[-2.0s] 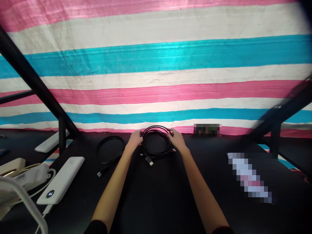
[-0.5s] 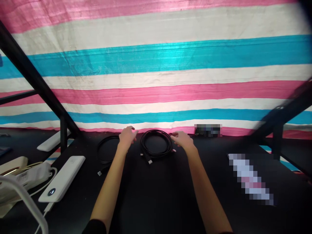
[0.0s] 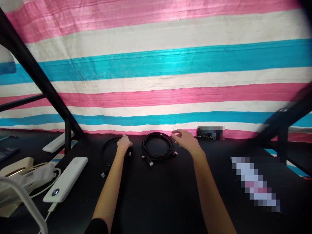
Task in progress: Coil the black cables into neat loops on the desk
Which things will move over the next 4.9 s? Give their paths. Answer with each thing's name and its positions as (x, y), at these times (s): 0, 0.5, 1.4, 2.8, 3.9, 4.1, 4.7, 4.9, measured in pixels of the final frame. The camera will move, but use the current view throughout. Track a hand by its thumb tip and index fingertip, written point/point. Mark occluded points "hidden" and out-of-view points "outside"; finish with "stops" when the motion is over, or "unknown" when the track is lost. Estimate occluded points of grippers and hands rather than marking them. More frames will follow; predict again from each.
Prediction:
black cable with large plugs: (114, 151) (134, 125) (183, 129) (171, 130) (177, 126) (174, 125) (161, 132) (158, 137)
left hand: (133, 142)/(127, 138) (130, 123)/(126, 112) (150, 124)/(148, 110) (149, 123)/(150, 120) (125, 109)/(126, 120) (113, 108)/(113, 121) (109, 109)/(110, 124) (128, 113)/(131, 122)
right hand: (171, 135)/(171, 134) (162, 127)/(153, 132) (180, 141)/(169, 122) (198, 112)/(189, 120) (252, 112)/(249, 128) (252, 112)/(252, 130) (222, 111)/(219, 124) (187, 120)/(185, 129)

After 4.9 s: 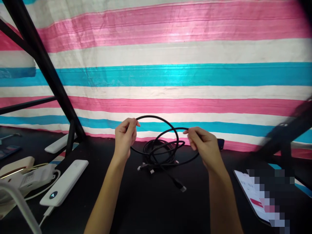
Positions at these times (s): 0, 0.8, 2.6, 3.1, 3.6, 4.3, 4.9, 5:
black cable with large plugs: (163, 142) (154, 125) hidden (159, 151) (145, 155) (148, 134) (154, 129) (154, 134)
left hand: (135, 118)/(137, 127) (69, 121)/(79, 126) unknown
right hand: (190, 128)/(187, 137) (235, 123)/(227, 130) unknown

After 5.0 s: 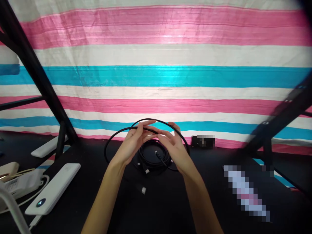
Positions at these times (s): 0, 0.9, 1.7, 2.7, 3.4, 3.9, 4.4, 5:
black cable with large plugs: (148, 135) (182, 151) (150, 146) (180, 118) (187, 124) (179, 122) (152, 152) (159, 147)
left hand: (142, 121)/(156, 121) (161, 174)/(156, 121) (141, 131)/(139, 133) (144, 123)/(147, 136) (167, 136)/(180, 143) (144, 122)/(142, 139) (155, 141)/(148, 148) (151, 136)/(145, 142)
right hand: (161, 133)/(166, 123) (194, 129)/(187, 127) (176, 137)/(178, 125) (218, 121)/(215, 141) (226, 124)/(216, 146) (204, 130)/(214, 118) (159, 148)/(159, 123) (177, 129)/(179, 141)

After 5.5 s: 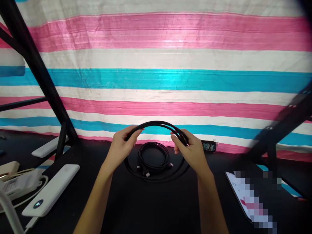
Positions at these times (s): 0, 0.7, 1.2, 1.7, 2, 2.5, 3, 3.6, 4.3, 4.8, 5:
black cable with large plugs: (157, 151) (158, 150) (158, 134) (160, 154) (158, 159) (163, 157) (158, 143) (160, 138) (161, 153) (158, 152) (158, 152)
left hand: (141, 130)/(144, 131) (145, 133)/(144, 137) (140, 123)/(140, 134) (147, 129)/(142, 143) (155, 134)/(139, 145) (156, 130)/(146, 146) (141, 124)/(135, 139) (133, 120)/(131, 135) (158, 134)/(153, 150) (159, 134)/(145, 150) (160, 137)/(156, 149)
right hand: (172, 135)/(171, 136) (176, 133)/(171, 125) (176, 129)/(174, 133) (170, 136)/(174, 143) (161, 145)/(165, 150) (164, 134)/(168, 145) (169, 134)/(170, 129) (192, 124)/(181, 128) (159, 141)/(163, 135) (161, 139)/(166, 145) (161, 138)/(164, 142)

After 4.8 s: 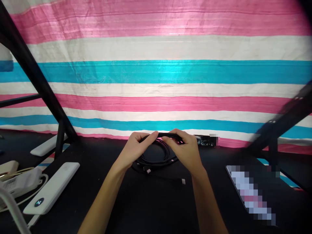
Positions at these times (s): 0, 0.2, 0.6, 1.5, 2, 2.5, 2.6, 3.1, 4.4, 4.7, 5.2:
black cable with large plugs: (159, 150) (159, 150) (161, 145) (159, 134) (156, 157) (169, 131) (168, 125) (167, 163) (169, 150) (163, 151) (164, 158)
left hand: (159, 131)/(145, 148) (160, 135)/(156, 147) (156, 132)/(149, 142) (142, 121)/(131, 139) (154, 139)/(149, 149) (152, 128)/(139, 145) (153, 127)/(143, 145) (164, 148)/(155, 156) (146, 133)/(144, 139) (154, 131)/(157, 148) (164, 150)/(160, 161)
right hand: (161, 136)/(167, 142) (162, 135)/(165, 139) (174, 128)/(173, 133) (177, 123)/(173, 131) (170, 137)/(159, 137) (205, 121)/(193, 135) (200, 120)/(193, 137) (162, 142)/(161, 136) (178, 135)/(177, 135) (163, 138)/(164, 132) (163, 143)/(163, 132)

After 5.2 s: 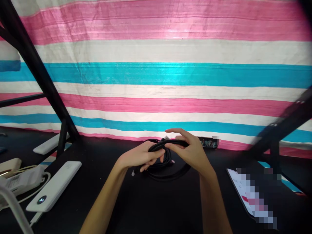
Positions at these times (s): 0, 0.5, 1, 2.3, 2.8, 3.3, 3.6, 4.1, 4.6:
black cable with large plugs: (167, 159) (165, 156) (156, 136) (157, 139) (152, 128) (148, 124) (169, 125) (173, 133) (170, 140)
left hand: (166, 151)/(162, 161) (166, 152)/(157, 159) (147, 127)/(136, 140) (147, 125)/(132, 138) (135, 124)/(130, 142) (145, 127)/(140, 142) (167, 136)/(167, 140) (157, 130)/(142, 121) (148, 125)/(152, 136)
right hand: (166, 143)/(165, 133) (161, 143)/(162, 144) (175, 125)/(170, 131) (179, 124)/(173, 135) (167, 133)/(167, 145) (149, 138)/(151, 139) (190, 128)/(181, 129) (183, 126)/(176, 126) (182, 126)/(180, 127)

